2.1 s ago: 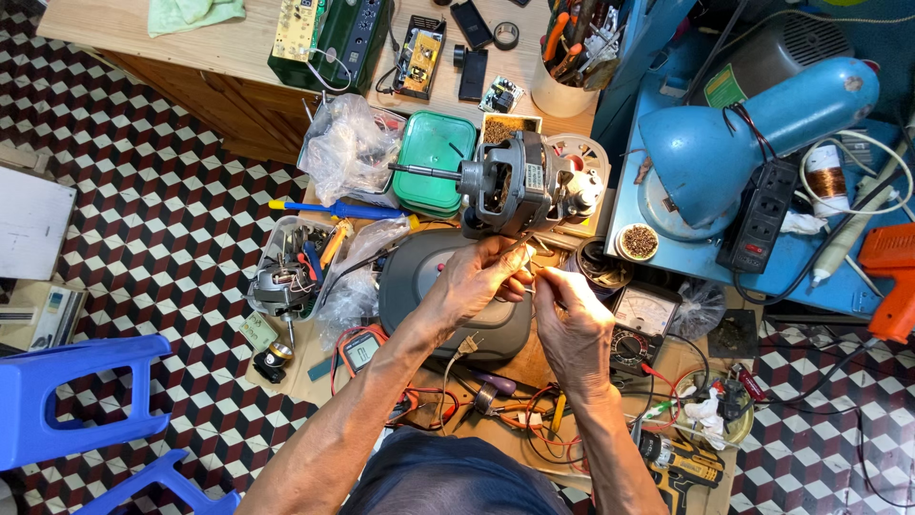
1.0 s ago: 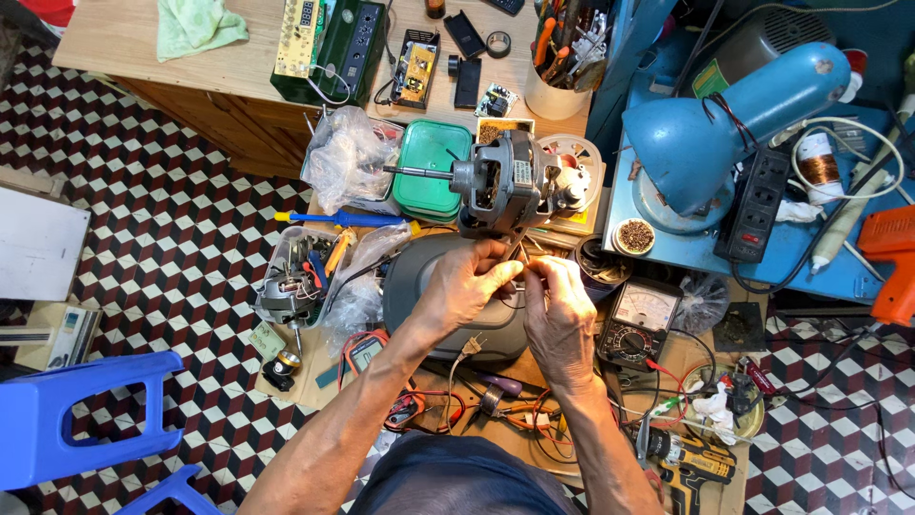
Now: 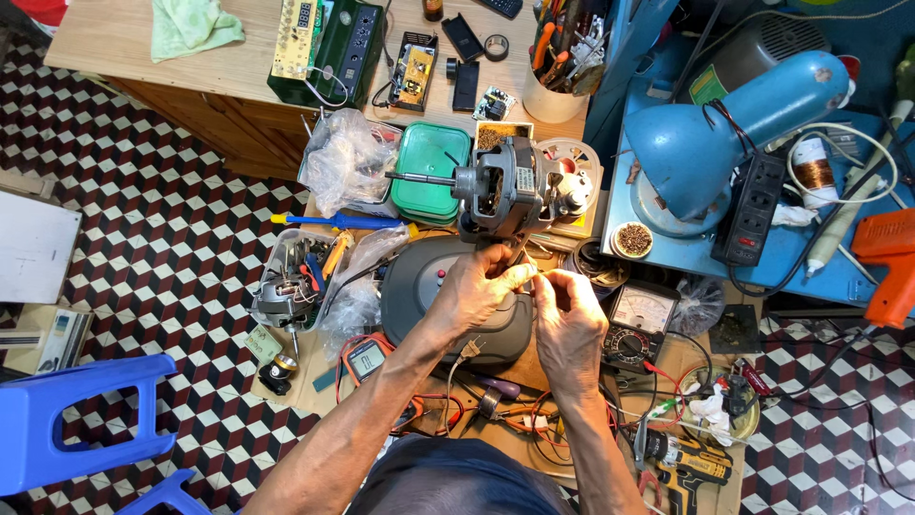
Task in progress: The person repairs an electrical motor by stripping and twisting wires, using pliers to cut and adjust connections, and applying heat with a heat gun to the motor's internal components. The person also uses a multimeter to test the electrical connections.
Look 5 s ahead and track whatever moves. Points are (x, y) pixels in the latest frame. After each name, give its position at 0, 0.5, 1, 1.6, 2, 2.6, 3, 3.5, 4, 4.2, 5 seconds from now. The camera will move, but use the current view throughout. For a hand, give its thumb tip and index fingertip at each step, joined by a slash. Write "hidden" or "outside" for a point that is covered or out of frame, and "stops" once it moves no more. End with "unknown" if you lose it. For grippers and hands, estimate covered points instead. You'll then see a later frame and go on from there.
yellow-handled pliers: (572, 411) (572, 411) (572, 411) (572, 411) (572, 411) (572, 411) (572, 411) (572, 411) (591, 407) (603, 402) (597, 326)
bundle of fan motor wires: (523, 257) (527, 258) (521, 270) (508, 259) (509, 257) (509, 255) (511, 252) (499, 251) (498, 250) (496, 243) (506, 250)
left hand: (528, 270)/(527, 266) (532, 266)/(531, 273) (525, 280)/(516, 286) (515, 283)/(516, 278) (519, 279)/(515, 279) (512, 274)/(515, 270) (516, 269)/(520, 270) (509, 267)/(506, 268) (501, 273)/(509, 262) (495, 270)/(501, 256) (512, 269)/(511, 275)
right hand: (540, 281)/(547, 278) (542, 288)/(549, 268) (559, 290)/(558, 282) (629, 487)/(632, 486) (604, 470)/(606, 467) (557, 408)/(576, 386) (578, 393)/(584, 389) (604, 409)/(607, 399) (594, 418)/(600, 413) (606, 411)/(611, 402) (588, 329)/(581, 293)

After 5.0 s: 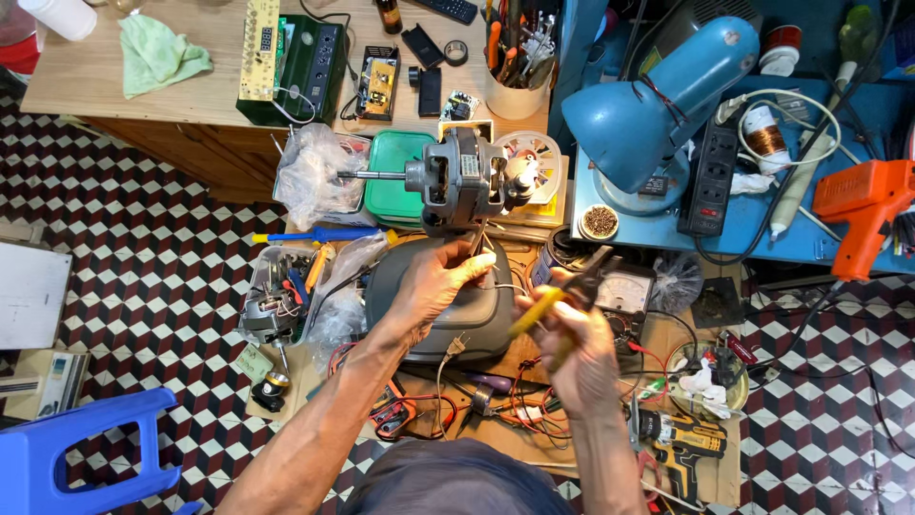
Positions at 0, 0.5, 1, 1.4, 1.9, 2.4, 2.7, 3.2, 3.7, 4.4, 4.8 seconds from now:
yellow-handled pliers: (569, 298) (529, 264) (535, 248) (522, 300) (511, 292) (513, 284) (512, 284) (511, 284) (511, 285) (515, 286) (509, 277)
right hand: (564, 305)/(556, 272) (504, 268)/(501, 270) (513, 259)/(507, 265) (508, 310)/(526, 291) (499, 304)/(523, 281) (494, 296)/(521, 277) (494, 295)/(519, 276) (494, 294)/(522, 277) (495, 293)/(523, 279) (500, 287)/(511, 279) (493, 283)/(492, 281)

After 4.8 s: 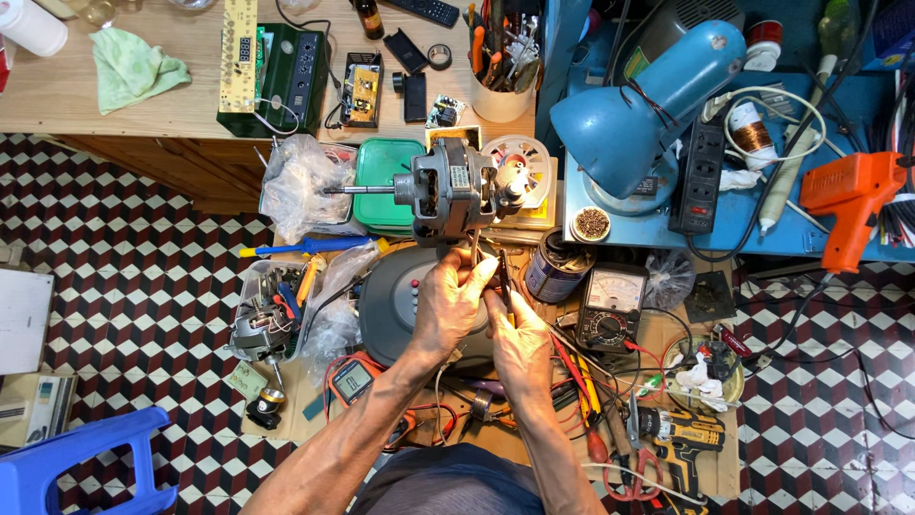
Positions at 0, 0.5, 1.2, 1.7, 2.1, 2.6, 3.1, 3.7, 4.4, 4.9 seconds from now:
yellow-handled pliers: (506, 292) (502, 288) (584, 280) (562, 403) stops
right hand: (489, 296)/(488, 291) (487, 294)/(474, 294) (573, 279)/(558, 273) (558, 330)/(566, 320) (504, 238)/(496, 228) (507, 238)/(501, 243) (513, 250)/(513, 239) (510, 254)/(513, 242) (509, 259)/(502, 255) (514, 246)/(508, 237)

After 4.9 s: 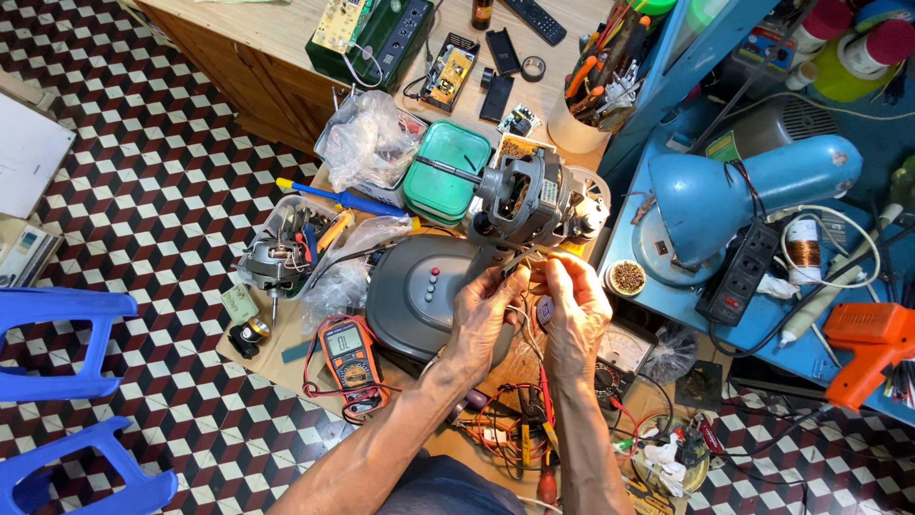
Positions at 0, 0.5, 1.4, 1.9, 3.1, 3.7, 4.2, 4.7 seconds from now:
right hand: (555, 266)/(550, 256) (551, 265)/(543, 261) (542, 265)/(533, 260) (533, 266)/(526, 260) (545, 268)/(536, 270) (532, 276)/(549, 260) (532, 274)/(538, 262) (537, 280)/(529, 274)

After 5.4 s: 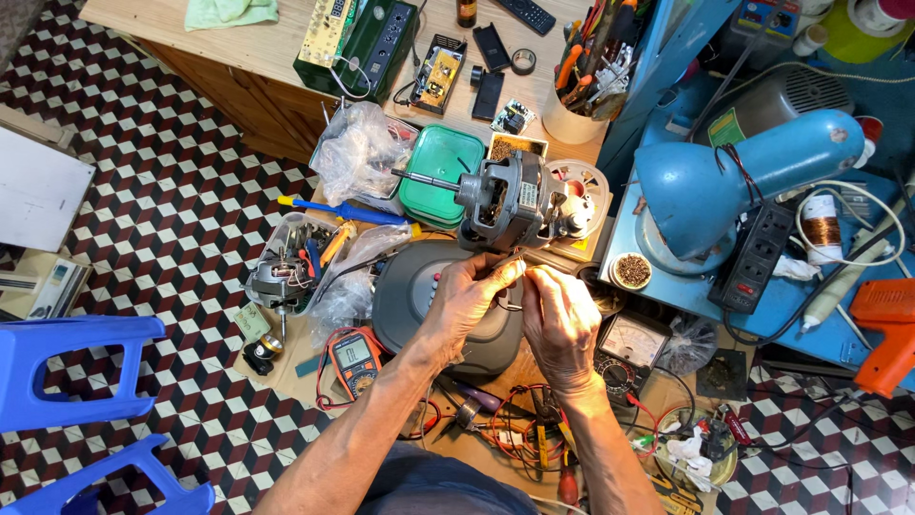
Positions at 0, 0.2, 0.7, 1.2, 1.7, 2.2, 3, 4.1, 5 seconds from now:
red-handled scissors: hidden hidden hidden hidden hidden hidden (612, 494) (588, 507) outside
bundle of fan motor wires: (516, 257) (516, 256) (518, 256) (513, 257) (502, 257) (498, 256) (512, 253) (481, 259) (486, 264)
left hand: (515, 271)/(518, 272) (510, 274)/(516, 267) (513, 271)/(518, 269) (514, 270)/(516, 270) (508, 268)/(510, 268) (506, 269)/(507, 267) (527, 289)/(516, 285) (498, 307)/(501, 300) (515, 320)/(521, 310)
right hand: (527, 280)/(533, 269) (530, 279)/(527, 277) (523, 279)/(535, 270) (530, 275)/(518, 274) (522, 277)/(530, 266) (525, 267)/(519, 263) (581, 489)/(588, 486) outside outside

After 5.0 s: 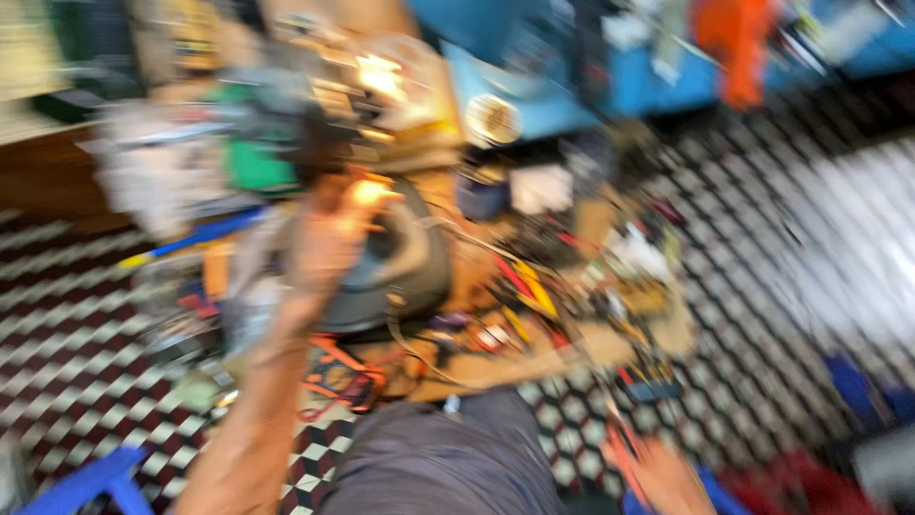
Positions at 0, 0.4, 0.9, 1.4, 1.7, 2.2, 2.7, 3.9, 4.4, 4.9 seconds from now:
red-handled scissors: (620, 429) (489, 289) (438, 256) (431, 259) (433, 259) (535, 340) (505, 332) stops
orange soldering gun: (736, 36) (736, 36) (736, 36) (736, 36) (736, 36) (736, 36) (736, 36) (736, 36) outside (712, 37)
bundle of fan motor wires: (363, 175) (390, 161) (383, 155) (384, 160) (387, 159) (371, 153) (376, 166) (356, 148) stops
left hand: (395, 196)/(399, 185) (392, 174)/(404, 174) (385, 169)/(393, 168) (388, 172)/(393, 170) (393, 172)/(399, 175) (383, 161)/(391, 159) (394, 188)/(388, 171) (433, 290)/(453, 303) (472, 294)/(483, 305) (486, 281)/(488, 289)
right hand: (588, 397)/(606, 377) (462, 297)/(468, 280) (420, 259)/(419, 284) (409, 267)/(423, 294) (411, 265)/(426, 297) (524, 352)/(539, 323) (633, 353)/(639, 347) (811, 61)/(821, 57) (772, 1)/(774, 23) (642, 147)/(647, 120)

